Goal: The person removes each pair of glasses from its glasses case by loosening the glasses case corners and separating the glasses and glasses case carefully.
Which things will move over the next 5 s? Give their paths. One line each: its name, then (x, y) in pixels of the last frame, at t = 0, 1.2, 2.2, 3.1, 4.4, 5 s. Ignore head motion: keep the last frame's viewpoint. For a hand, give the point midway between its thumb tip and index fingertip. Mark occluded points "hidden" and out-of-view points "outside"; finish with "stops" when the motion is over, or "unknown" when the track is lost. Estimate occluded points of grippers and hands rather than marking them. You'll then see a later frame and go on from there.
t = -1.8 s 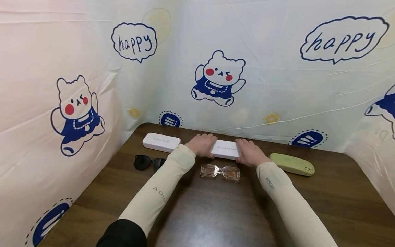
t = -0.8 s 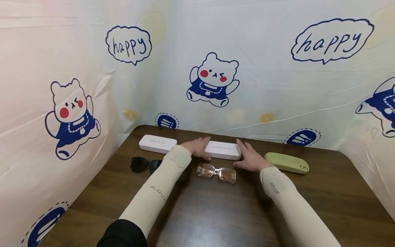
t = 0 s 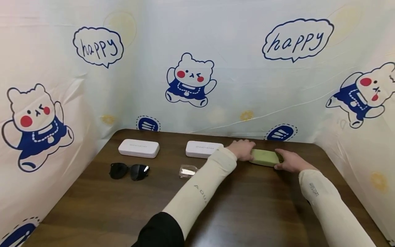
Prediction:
green glasses case: (263, 158) (267, 168) (200, 227) (201, 222) (198, 215) (197, 216)
left hand: (248, 153) (249, 168) (182, 229) (183, 221) (188, 217) (187, 218)
right hand: (268, 158) (272, 172) (210, 235) (205, 227) (197, 220) (202, 218)

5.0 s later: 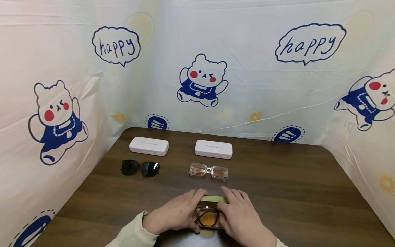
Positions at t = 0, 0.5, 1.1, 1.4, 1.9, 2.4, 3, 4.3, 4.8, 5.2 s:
green glasses case: (212, 211) (218, 214) (217, 211) (217, 212) (218, 212) (218, 212) (217, 215) (237, 204) (263, 163) (272, 143)
dark-framed glasses with amber lenses: (212, 218) (238, 203) (268, 178) (271, 180) (267, 179) (276, 180) stops
left hand: (200, 214) (200, 213) (200, 213) (199, 213) (200, 213) (200, 213) (200, 210) (217, 204) (242, 163) (255, 141)
right hand: (215, 214) (235, 203) (265, 181) (267, 183) (264, 180) unknown

